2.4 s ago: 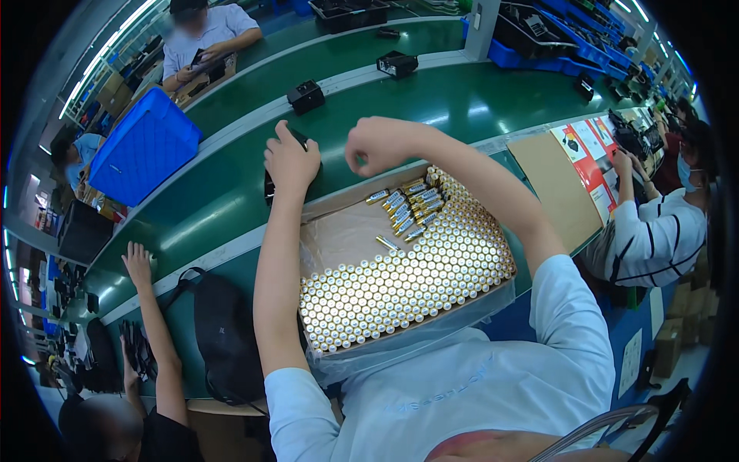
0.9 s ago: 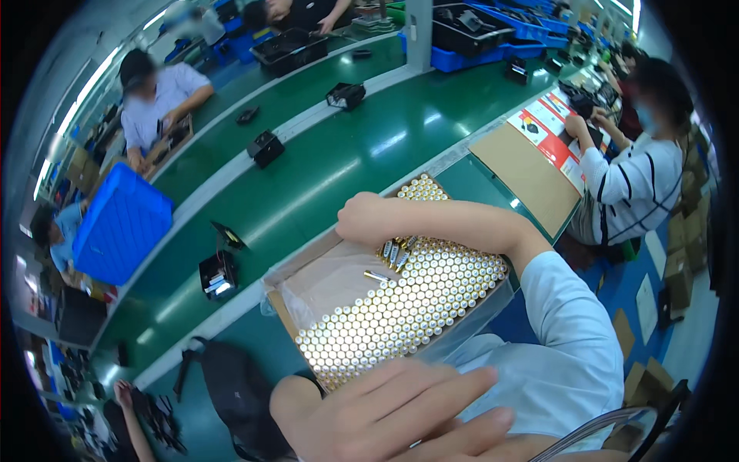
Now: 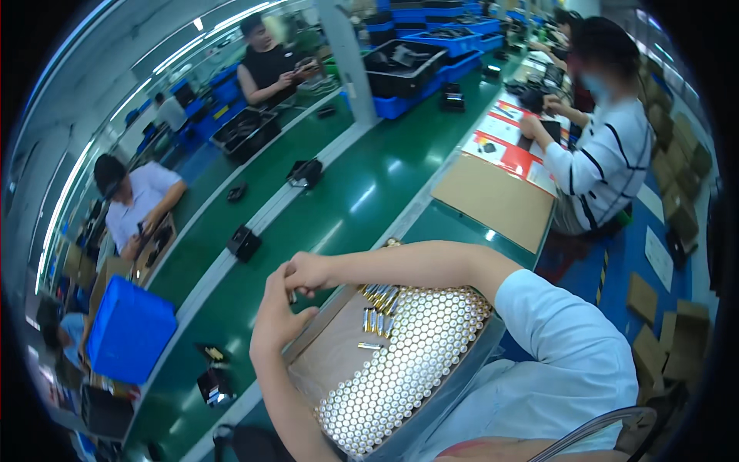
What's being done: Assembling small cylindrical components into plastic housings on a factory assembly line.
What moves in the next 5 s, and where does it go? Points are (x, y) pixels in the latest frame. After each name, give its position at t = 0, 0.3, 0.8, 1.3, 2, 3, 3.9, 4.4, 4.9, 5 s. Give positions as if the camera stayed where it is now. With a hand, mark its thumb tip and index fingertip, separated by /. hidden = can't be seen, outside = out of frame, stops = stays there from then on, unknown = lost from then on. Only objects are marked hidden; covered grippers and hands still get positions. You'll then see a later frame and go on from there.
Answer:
left hand: (312, 310)/(295, 267) (305, 312)/(287, 269) (316, 309)/(294, 271) (313, 307)/(299, 282) (317, 306)/(300, 276) (313, 302)/(294, 275) (318, 305)/(296, 273) (320, 303)/(301, 273) (316, 303)/(298, 272) (312, 303)/(295, 274)

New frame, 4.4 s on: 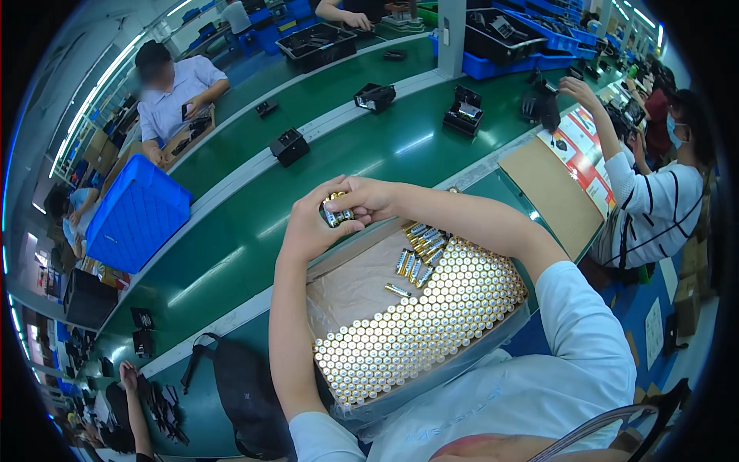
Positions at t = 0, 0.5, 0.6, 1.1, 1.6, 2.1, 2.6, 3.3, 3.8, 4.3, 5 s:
black plastic housing with hinged lid: (463, 113) (463, 113) (463, 113) (463, 113) (436, 142) (417, 139) (369, 166) (331, 193) (295, 220) (282, 234) (262, 241)
handful of gold and silver batteries: (336, 210) (333, 211) (329, 211) hidden hidden hidden (341, 142) (313, 162) (301, 195) (293, 196) (277, 190)
left hand: (357, 230)/(347, 193) (352, 229)/(343, 191) (348, 227)/(339, 192) (382, 163)/(380, 138) (427, 125)/(419, 109) (381, 125)/(373, 113) (338, 153)/(326, 139) (297, 172)/(303, 169) (285, 185)/(282, 185) (279, 189)/(268, 185) (284, 194)/(258, 176)
right hand: (327, 208)/(330, 213) (324, 207)/(326, 212) (320, 210)/(322, 215) (314, 232)/(314, 228) (313, 223)/(307, 210) (328, 228)/(325, 220) (343, 153)/(358, 151) (309, 173)/(331, 173) (299, 204)/(301, 198) (293, 199)/(285, 186) (278, 184)/(305, 194)

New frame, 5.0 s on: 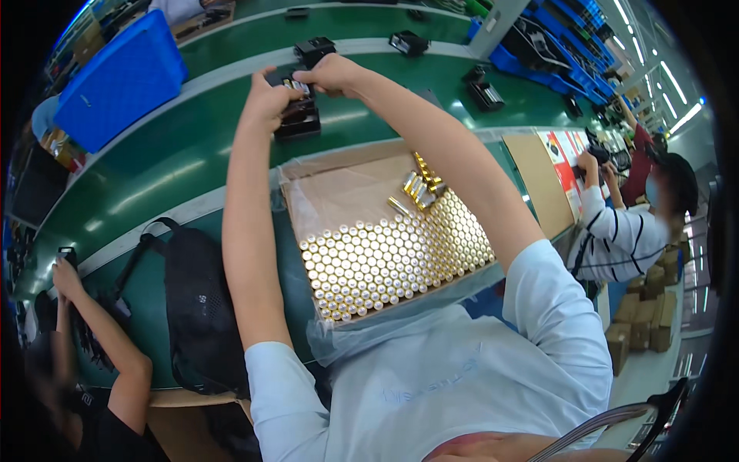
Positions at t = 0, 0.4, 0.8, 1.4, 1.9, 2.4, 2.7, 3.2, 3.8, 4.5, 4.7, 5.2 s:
black plastic housing with hinged lid: (296, 107) (288, 118) (198, 147) stops
black plastic housing with hinged lid: (425, 97) (425, 97) (425, 97) (405, 77) (349, 98) (334, 92) (316, 94) (287, 99) (259, 107) (247, 101) (238, 110) (208, 138)
black plastic housing with hinged lid: (483, 90) (483, 90) (483, 90) (483, 90) (483, 90) (483, 90) (483, 90) (483, 90) (483, 90) (483, 90) (483, 90) (302, 118)
handful of gold and silver batteries: hidden hidden (428, 190) (440, 185) (436, 158) (398, 46) (324, 55) (288, 81) (260, 86) (246, 82) (246, 97) (219, 123)
left hand: (299, 93)/(276, 70) (255, 99)/(232, 90) (384, 110)/(358, 83) (357, 93)/(337, 68) (308, 86)/(293, 78) (293, 83)/(289, 85) (283, 77)/(291, 79) (275, 79)/(274, 82) (271, 88)/(254, 86) (263, 100)/(239, 85) (249, 105)/(230, 91) (301, 96)/(282, 86)
right hand: (299, 80)/(322, 99) (402, 173)/(394, 163) (416, 194)/(404, 184) (412, 192)/(405, 180) (402, 173)/(401, 165) (329, 87)/(338, 96) (302, 87)/(313, 95) (302, 102)/(293, 99) (285, 88)/(275, 80) (259, 85)/(276, 97) (267, 91)/(282, 98) (320, 80)/(323, 77)

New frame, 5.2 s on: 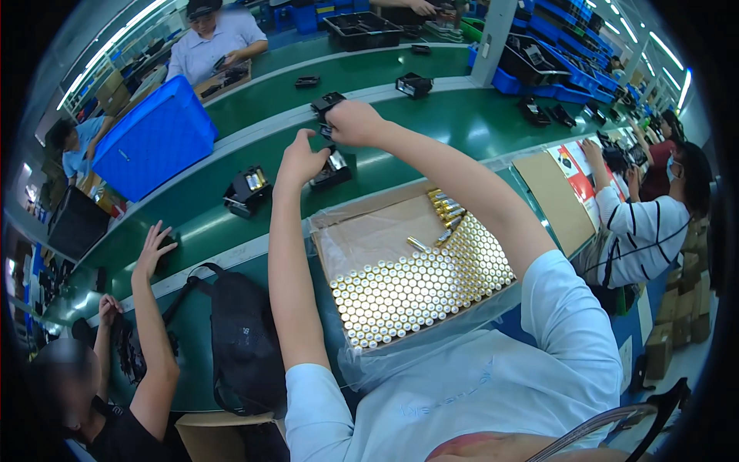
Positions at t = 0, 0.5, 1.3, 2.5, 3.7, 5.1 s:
black plastic housing with hinged lid: (329, 164) (329, 152) (309, 149) (326, 153) (318, 156) (237, 194)
handful of gold and silver batteries: hidden (450, 211) (442, 209) (334, 143) (322, 142) (229, 189)
handful of gold and silver batteries: hidden hidden hidden (444, 204) (444, 204) (418, 227)
left hand: (321, 148)/(304, 139) (332, 140)/(323, 134) (316, 137)/(307, 131) (319, 129)/(312, 128) (325, 141)/(306, 123) (432, 390)/(410, 382)
right hand: (337, 131)/(340, 128) (378, 162)/(379, 161) (455, 212)/(448, 201) (331, 145)/(334, 144) (320, 130)/(341, 144) (414, 233)/(429, 221)

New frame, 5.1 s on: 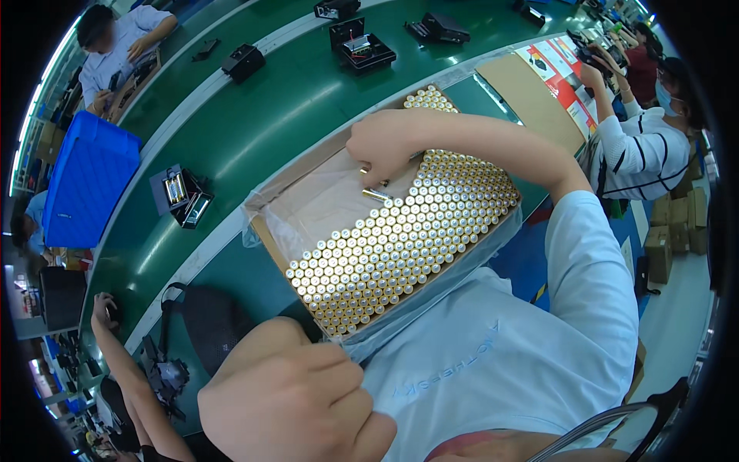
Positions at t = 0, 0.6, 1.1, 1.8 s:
black plastic housing with hinged lid: (361, 46) (361, 46) (361, 46) (294, 88)
handful of gold and silver batteries: (372, 174) (369, 189) (354, 189) (398, 163)
left hand: (403, 430)/(374, 429) outside/(360, 431) (392, 412)/(368, 391) (278, 82)/(266, 65)
right hand: (371, 180)/(386, 160) (376, 205)/(374, 180) (373, 194)/(374, 173) (413, 161)/(396, 151)

